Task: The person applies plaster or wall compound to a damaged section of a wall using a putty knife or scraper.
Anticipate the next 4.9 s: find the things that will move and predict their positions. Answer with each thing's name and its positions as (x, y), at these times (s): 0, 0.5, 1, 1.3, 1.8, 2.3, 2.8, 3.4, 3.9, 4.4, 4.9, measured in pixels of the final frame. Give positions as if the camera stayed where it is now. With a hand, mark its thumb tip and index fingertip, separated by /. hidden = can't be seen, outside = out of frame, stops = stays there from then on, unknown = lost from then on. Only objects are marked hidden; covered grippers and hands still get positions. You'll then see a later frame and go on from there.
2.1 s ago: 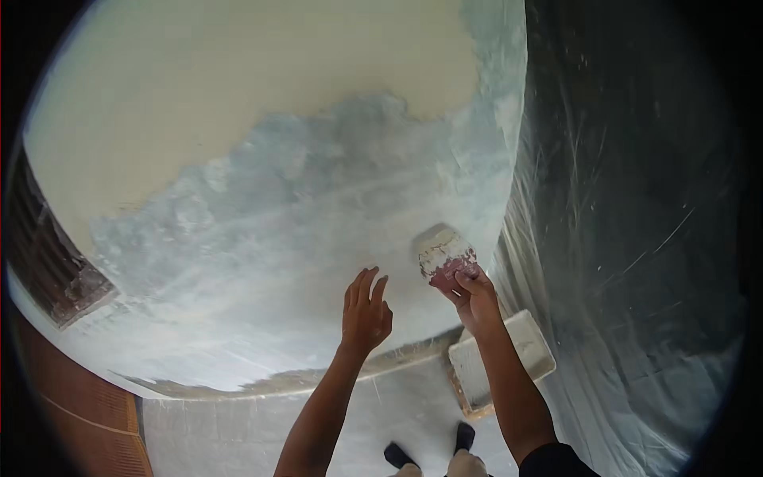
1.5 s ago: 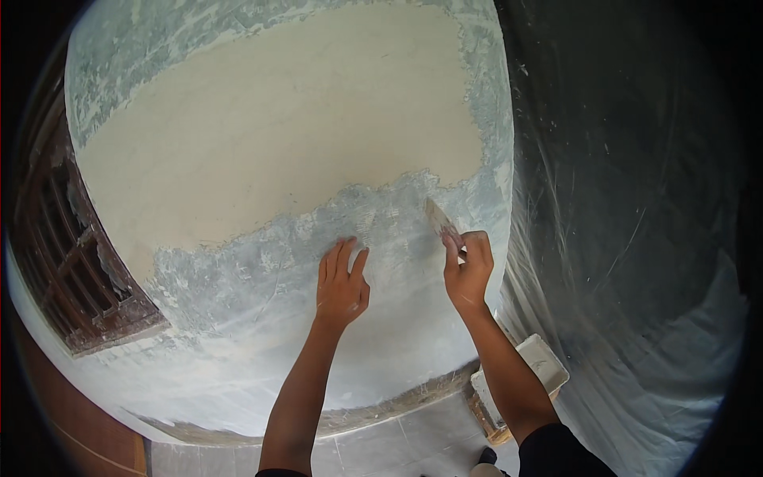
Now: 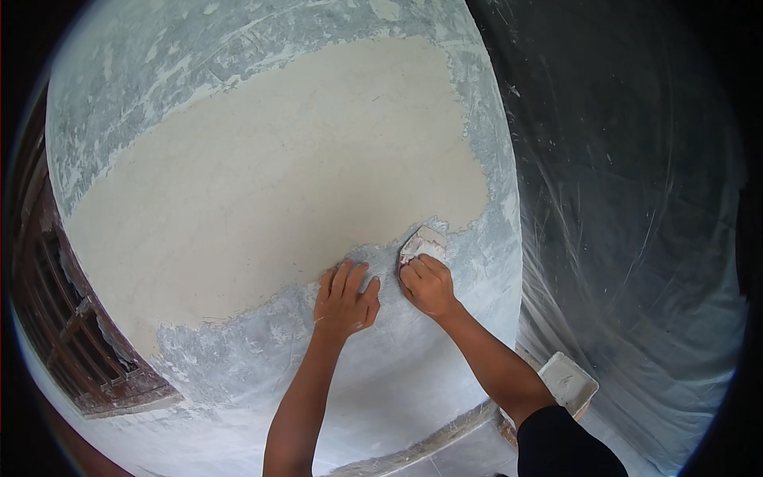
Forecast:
red plaster-covered scraper: (422, 248) (415, 262) (458, 239) (466, 232) (462, 222) (456, 225) (455, 212) (461, 220) (467, 207) (489, 231) (466, 237)
left hand: (369, 290)/(374, 281) (371, 288)/(373, 276) (382, 278)/(390, 267) (387, 275)/(394, 261) stops
right hand: (405, 275)/(409, 279) (400, 290)/(407, 297) (469, 238)/(478, 232) (477, 225)/(478, 211) (470, 220)/(463, 210) (468, 219)/(462, 206) (465, 206)/(458, 194) (469, 212)/(461, 200) (476, 199)/(473, 185) (495, 222)/(500, 215) (486, 234)/(490, 224)

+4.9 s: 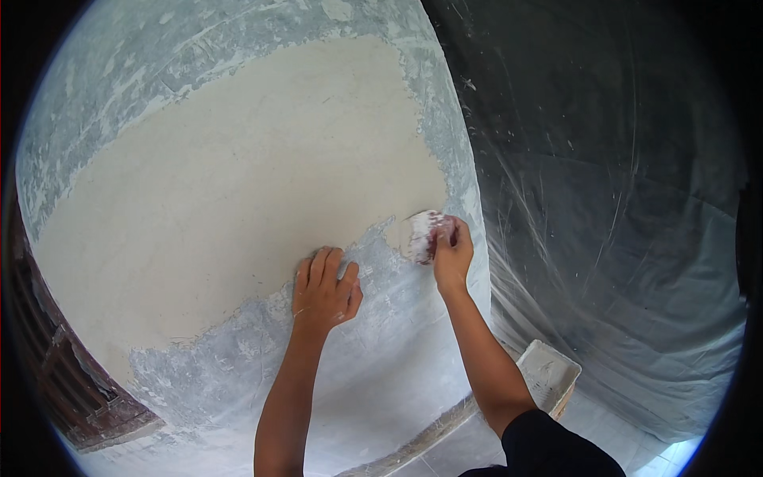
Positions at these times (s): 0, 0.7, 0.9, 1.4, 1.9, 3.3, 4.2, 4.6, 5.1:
red plaster-covered scraper: (428, 236) (408, 216) (407, 198) (405, 180) (399, 202) (402, 190) (441, 203) (408, 222) (392, 182)
right hand: (448, 231)/(451, 221) (416, 211)/(403, 201) (410, 192)/(398, 181) (410, 179)/(399, 168) (405, 199)/(390, 196) (401, 181)/(391, 173) (445, 198)/(443, 187) (413, 210)/(401, 206) (395, 178)/(384, 167)

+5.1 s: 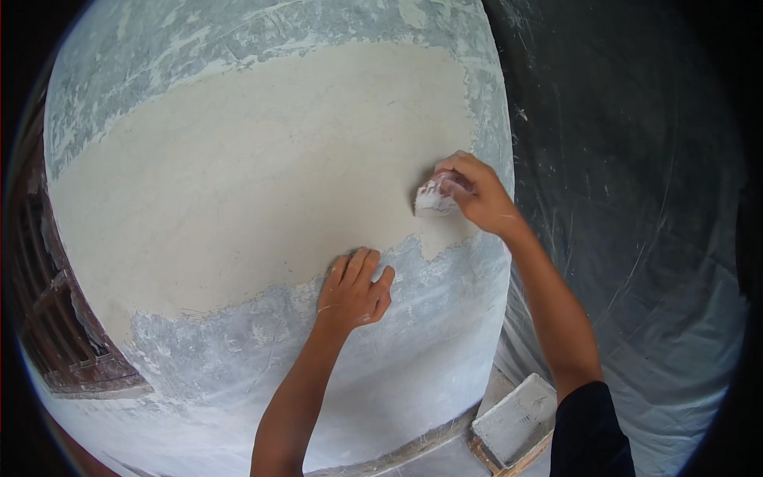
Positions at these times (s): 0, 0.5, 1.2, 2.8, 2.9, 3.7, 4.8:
red plaster-covered scraper: (439, 194) (435, 209) (485, 235) (479, 258) (467, 254) (459, 246) (465, 257)
right hand: (441, 191)/(434, 178) (440, 199)/(428, 191) (502, 230)/(505, 221) (492, 257)/(499, 249) (484, 253)/(492, 244) (483, 248)/(487, 240) (484, 256)/(489, 249)

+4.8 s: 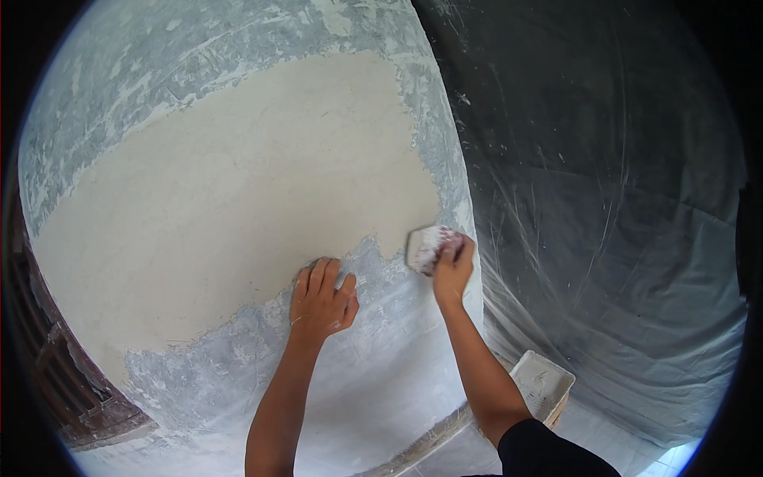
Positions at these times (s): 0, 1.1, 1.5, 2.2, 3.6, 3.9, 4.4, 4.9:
red plaster-covered scraper: (432, 249) (418, 266) (370, 276) (364, 276) (497, 359) (511, 369) (521, 408) (550, 396)
left hand: (349, 291)/(349, 276) (345, 298)/(347, 284) (326, 308)/(325, 295) (329, 311)/(324, 299) (454, 378)/(460, 360) (476, 392)/(479, 372) (487, 430)/(486, 413) (493, 452)/(488, 437)
right hand: (450, 245)/(455, 237) (430, 270)/(440, 267) (380, 294)/(381, 294) (359, 303)/(355, 288) (505, 362)/(509, 354) (517, 372)/(518, 366) (530, 403)/(529, 402) (556, 392)/(556, 389)

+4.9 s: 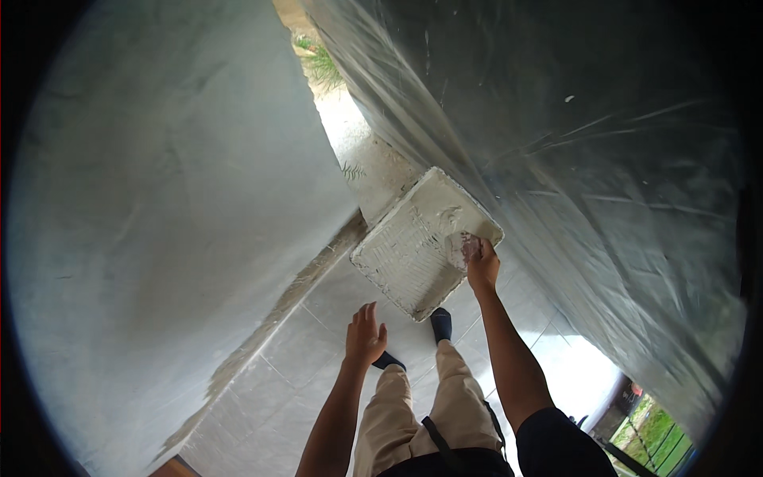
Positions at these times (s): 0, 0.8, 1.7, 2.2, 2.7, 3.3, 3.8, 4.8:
red plaster-covered scraper: (464, 249) (461, 233) (454, 237) (453, 222) (454, 224) (446, 255) (377, 242) (143, 215)
left hand: (383, 326)/(374, 302) (405, 300)/(376, 287) (406, 299)/(379, 287) (409, 300)/(381, 286) (408, 303)/(380, 289) (402, 310)/(374, 295) (338, 299)/(318, 271) (99, 329)/(55, 294)
right hand: (473, 248)/(473, 240) (470, 232)/(466, 219) (464, 232)/(459, 220) (462, 222)/(457, 208) (463, 224)/(458, 211) (455, 246)/(449, 243) (392, 242)/(386, 231) (150, 200)/(154, 191)

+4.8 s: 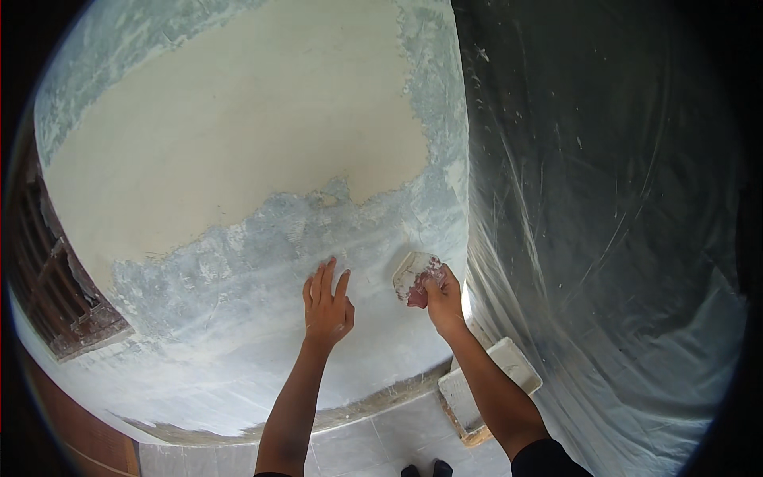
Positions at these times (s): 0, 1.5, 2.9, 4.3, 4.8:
red plaster-covered scraper: (418, 279) (339, 215) (369, 191) (368, 154) (367, 163)
left hand: (343, 301)/(347, 273) (297, 242)/(299, 228) (312, 222)/(315, 207) unknown
right hand: (424, 277)/(425, 276) (322, 240)/(325, 245) (390, 180)/(367, 163) (389, 148)/(365, 136) (389, 147)/(362, 140)

